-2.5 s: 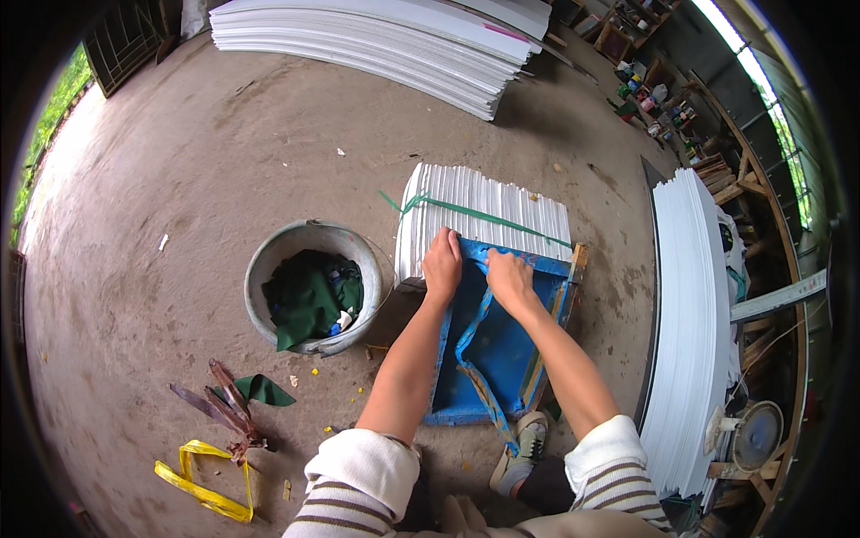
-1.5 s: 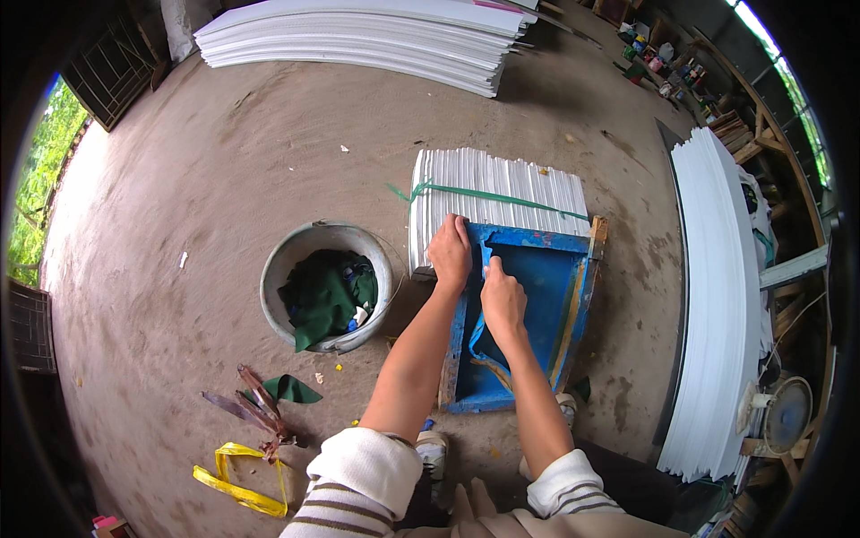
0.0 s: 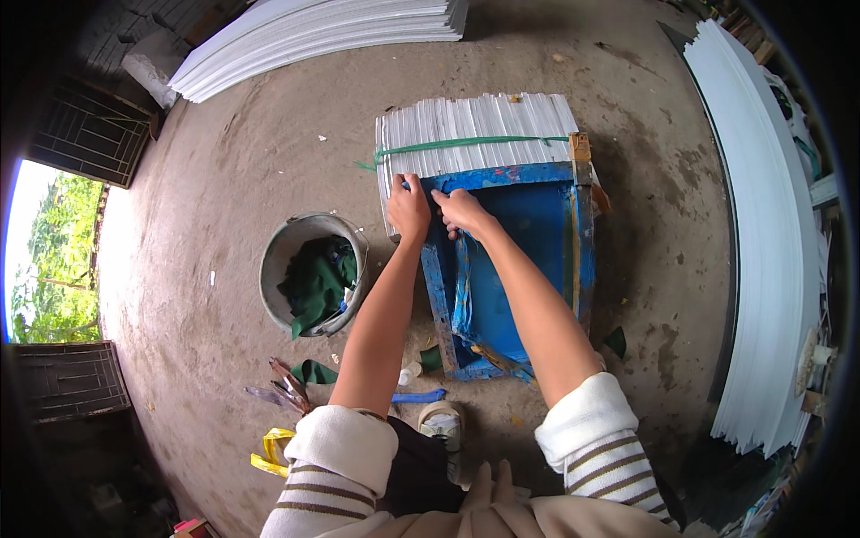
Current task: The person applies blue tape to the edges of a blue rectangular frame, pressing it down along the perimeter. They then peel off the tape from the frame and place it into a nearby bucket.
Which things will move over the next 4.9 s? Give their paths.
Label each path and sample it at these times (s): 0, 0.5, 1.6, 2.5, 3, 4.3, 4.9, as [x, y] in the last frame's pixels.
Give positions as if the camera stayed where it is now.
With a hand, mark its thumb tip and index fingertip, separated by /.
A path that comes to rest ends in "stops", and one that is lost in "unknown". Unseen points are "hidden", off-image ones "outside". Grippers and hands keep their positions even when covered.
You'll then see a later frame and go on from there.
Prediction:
long blue tape strip: [462, 307] hidden [514, 330] [577, 405] [474, 245] [274, 355] [310, 414]
left hand: [406, 172]/[405, 179] [401, 168]/[400, 176] [420, 198]/[403, 189] [498, 399]/[488, 322] [322, 329]/[327, 309] [251, 433]/[236, 424] [426, 303]/[427, 290]
right hand: [428, 192]/[438, 213] [425, 200]/[433, 212] [511, 263]/[508, 284] unknown

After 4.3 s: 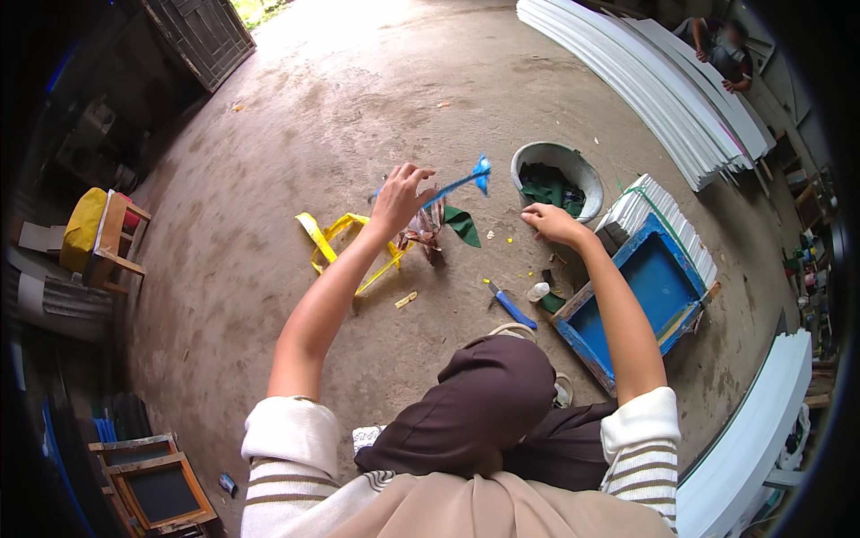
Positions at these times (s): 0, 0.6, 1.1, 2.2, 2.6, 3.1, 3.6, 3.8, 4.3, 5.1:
long blue tape strip: [450, 187] [403, 247] stops
left hand: [437, 189]/[436, 173] [612, 266]/[618, 262] [655, 243]/[661, 225] [652, 232]/[655, 226] [653, 228]/[652, 225] [655, 238]/[654, 227] stops
right hand: [524, 216]/[526, 215] [660, 291]/[663, 286] [661, 247]/[670, 238] [660, 237]/[664, 237] [660, 234]/[663, 236] [661, 235]/[665, 235] [658, 236]/[663, 236] [659, 236]/[664, 235] stops

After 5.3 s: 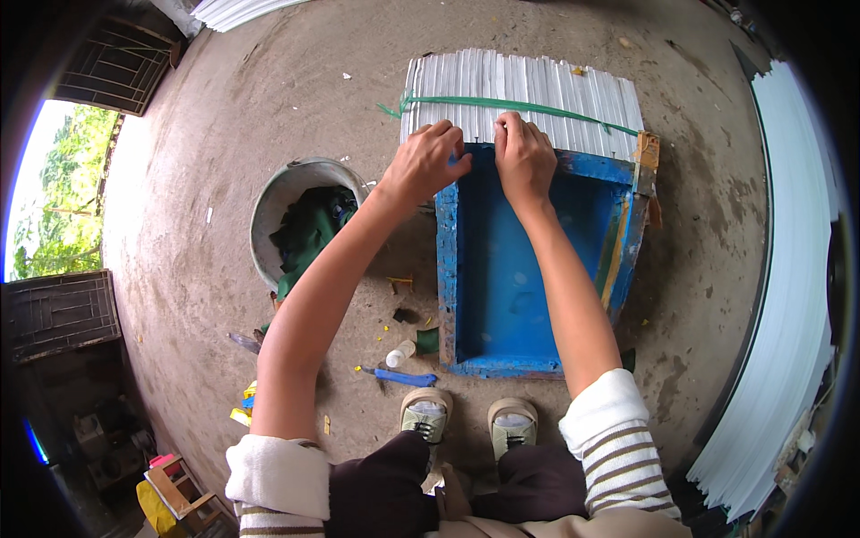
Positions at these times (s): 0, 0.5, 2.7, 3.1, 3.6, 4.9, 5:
blue wooden screen frame: [535, 261] [535, 260] [525, 260] [520, 252] [520, 252] [524, 258] [525, 258]
left hand: [468, 160]/[455, 150] [476, 170]/[450, 155] [452, 158]/[447, 144] [454, 157]/[451, 143] [454, 159]/[448, 143] [455, 161]/[447, 143] [452, 163]/[439, 143]
right hand: [497, 125]/[503, 123] [497, 128]/[500, 127] [476, 163]/[474, 152] [480, 162]/[458, 144] [471, 158]/[472, 148] [463, 149]/[471, 143] [461, 144]/[470, 144]

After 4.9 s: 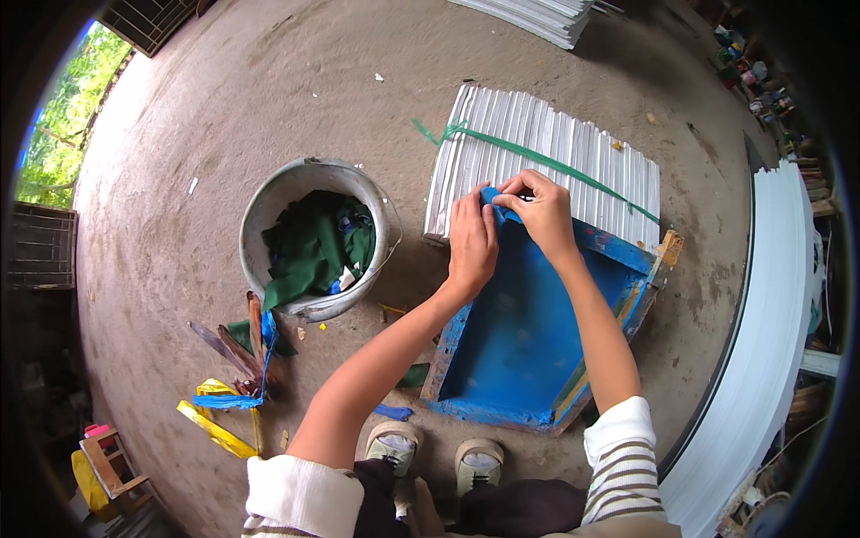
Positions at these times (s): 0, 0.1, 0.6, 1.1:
left hand: [489, 207]/[485, 185] [486, 208]/[478, 183] [516, 215]/[493, 194] [507, 202]/[495, 196]
right hand: [500, 197]/[509, 193] [500, 191]/[507, 193] [529, 174]/[528, 171] [527, 172]/[527, 170]

